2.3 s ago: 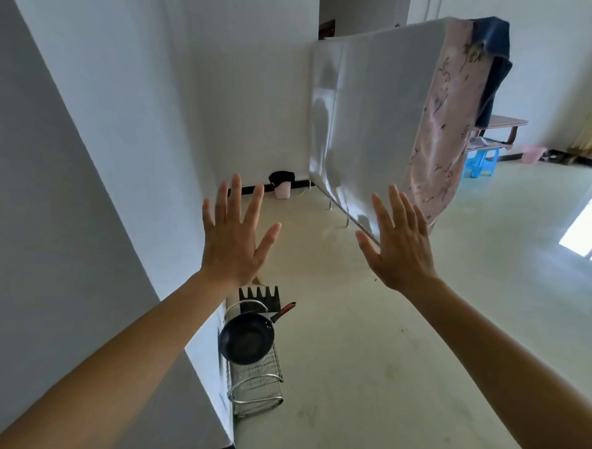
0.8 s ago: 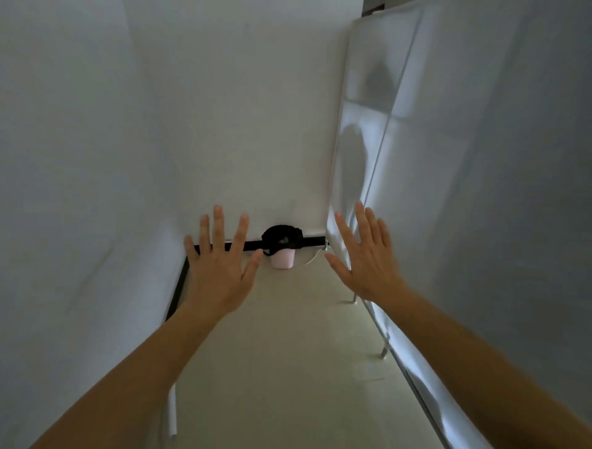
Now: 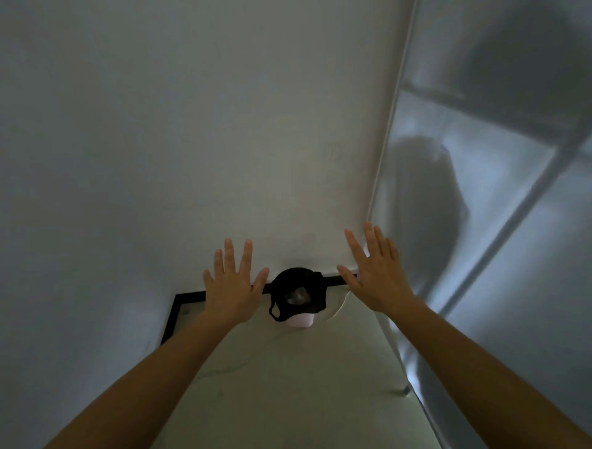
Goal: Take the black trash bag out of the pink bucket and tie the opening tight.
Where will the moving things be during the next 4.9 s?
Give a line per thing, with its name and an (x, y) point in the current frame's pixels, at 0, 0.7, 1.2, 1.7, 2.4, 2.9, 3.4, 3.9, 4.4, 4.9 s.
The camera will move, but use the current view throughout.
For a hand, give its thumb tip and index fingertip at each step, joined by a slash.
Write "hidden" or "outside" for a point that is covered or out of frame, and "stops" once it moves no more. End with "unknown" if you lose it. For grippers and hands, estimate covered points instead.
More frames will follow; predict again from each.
black trash bag: (297, 293) (297, 293) (297, 293) (294, 288) (300, 275) (300, 278) (301, 266) (291, 231) (269, 213) (258, 247)
left hand: (265, 268)/(245, 239) (258, 225)/(247, 221) (271, 293)/(264, 292) (264, 299)/(268, 302) (291, 260)/(289, 257) (284, 265)/(285, 262) (280, 256)/(278, 254) (261, 224)/(259, 219) (246, 198)/(244, 193) (212, 224)/(214, 221)
right hand: (341, 265)/(351, 232) (305, 221)/(318, 215) (316, 271)/(322, 270) (314, 283)/(319, 291) (321, 280)/(320, 282) (320, 275)/(322, 279) (320, 261)/(326, 258) (320, 216)/(321, 222) (296, 188)/(297, 194) (281, 223)/(283, 209)

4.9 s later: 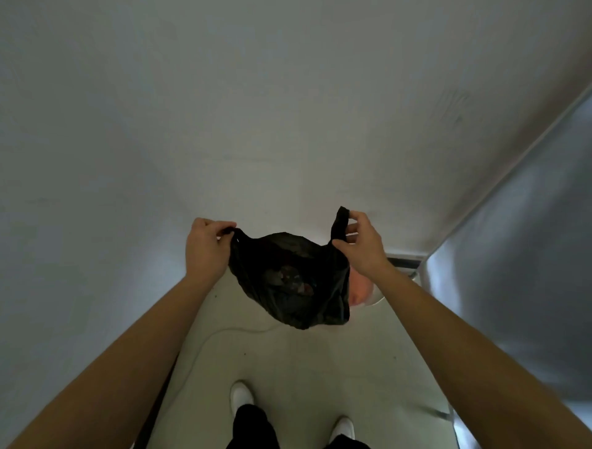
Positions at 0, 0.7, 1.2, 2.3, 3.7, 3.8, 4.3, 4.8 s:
black trash bag: (292, 280) (280, 341) (298, 346) (282, 339) (281, 354) (280, 355) (281, 354) (275, 349)
left hand: (229, 233)/(233, 225) (252, 324)/(250, 323) (277, 344)/(255, 325) (259, 310)/(262, 315) (269, 324)/(276, 326) (269, 322)/(279, 329) (273, 323)/(281, 319) (266, 320)/(265, 318)
right hand: (336, 243)/(344, 218) (309, 333)/(313, 339) (309, 352)/(340, 341) (295, 318)/(293, 319) (280, 343)/(284, 337) (280, 342)/(284, 328) (290, 311)/(287, 313) (285, 335)/(286, 338)

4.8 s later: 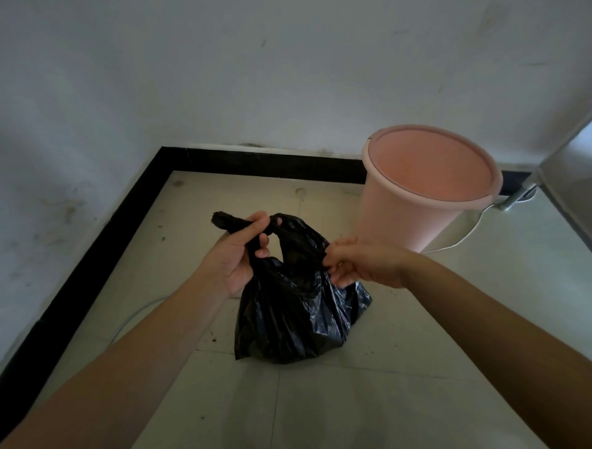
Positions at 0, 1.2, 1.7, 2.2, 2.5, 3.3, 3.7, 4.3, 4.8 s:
black trash bag: (294, 301) (296, 291) (298, 294) (305, 289) (307, 290) (316, 300) (307, 307) (308, 314) (310, 291)
left hand: (269, 222)/(266, 219) (271, 237)/(255, 227) (268, 224)/(280, 226) (263, 249)/(261, 258) (283, 263)/(280, 259) (251, 266)/(264, 268) (279, 272)/(276, 273) (289, 300)/(294, 302) (266, 230)/(281, 233)
right hand: (322, 263)/(324, 268) (312, 219)/(296, 236) (335, 221)/(328, 228) (362, 222)/(362, 236) (325, 248)/(321, 254) (364, 255)/(363, 259) (317, 277)/(330, 273) (321, 283)/(326, 279) (329, 239)/(321, 242)

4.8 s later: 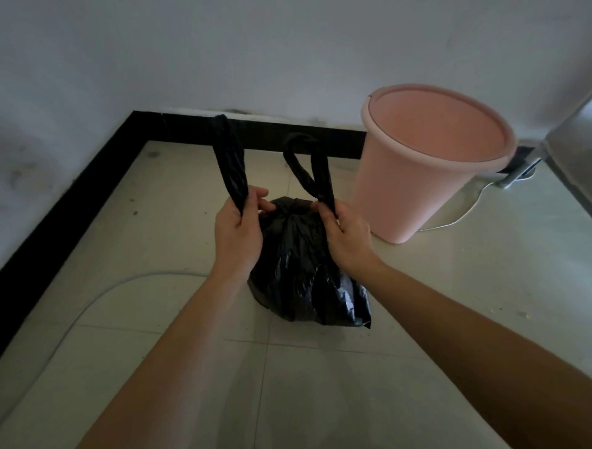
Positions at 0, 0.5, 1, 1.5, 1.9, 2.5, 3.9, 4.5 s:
black trash bag: (301, 264) (304, 294) (301, 316) (311, 321) (329, 309) (310, 287) (301, 322) (304, 305)
left hand: (248, 188)/(267, 194) (261, 211)/(275, 213) (283, 217)/(285, 236) (299, 238)/(307, 250) (300, 230)/(308, 257) (267, 227)/(274, 244) (288, 248)/(283, 243) (281, 243)/(287, 232)
right hand: (323, 204)/(314, 209) (318, 218)/(317, 236) (297, 255)/(308, 269) (304, 259)/(305, 262) (320, 194)/(311, 201) (338, 223)/(339, 230) (295, 270)/(298, 260) (298, 261)/(301, 247)

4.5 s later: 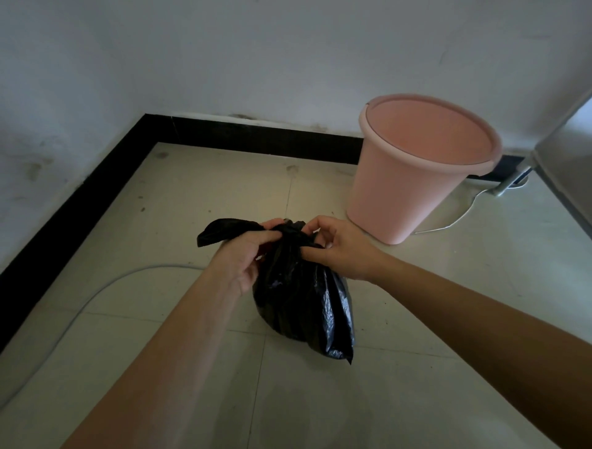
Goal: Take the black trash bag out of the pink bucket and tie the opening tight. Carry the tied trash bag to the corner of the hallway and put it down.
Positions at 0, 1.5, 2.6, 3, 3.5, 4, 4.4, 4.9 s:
left hand: (282, 234)/(287, 224) (274, 267)/(259, 255) unknown
right hand: (297, 250)/(300, 238) (318, 277)/(331, 258) unknown

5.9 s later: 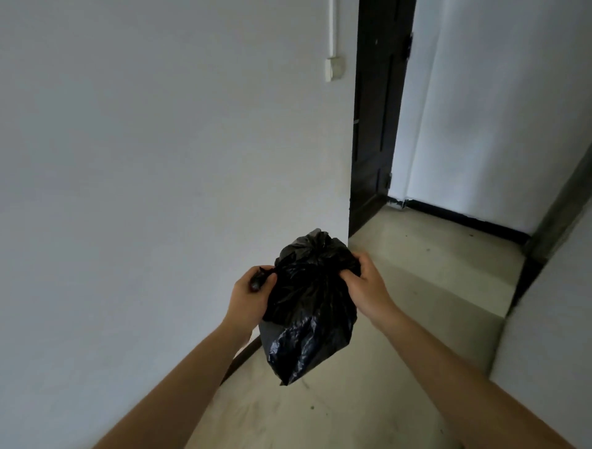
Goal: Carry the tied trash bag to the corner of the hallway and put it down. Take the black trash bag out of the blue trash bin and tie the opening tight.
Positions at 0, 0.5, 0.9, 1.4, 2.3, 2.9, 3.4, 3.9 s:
black trash bag: (308, 304) (306, 238) (310, 252) (312, 301) (309, 306) (309, 306) hidden hidden
left hand: (275, 276)/(280, 275) (287, 225)/(288, 221) (295, 244)/(297, 242) (296, 295)/(298, 292) (295, 211)/(290, 210) (127, 209)/(94, 197) unknown
right hand: (338, 267)/(341, 255) (325, 217)/(324, 213) (327, 241)/(326, 240) (326, 292)/(326, 292) (319, 209)/(321, 202) (183, 183)/(179, 158) unknown

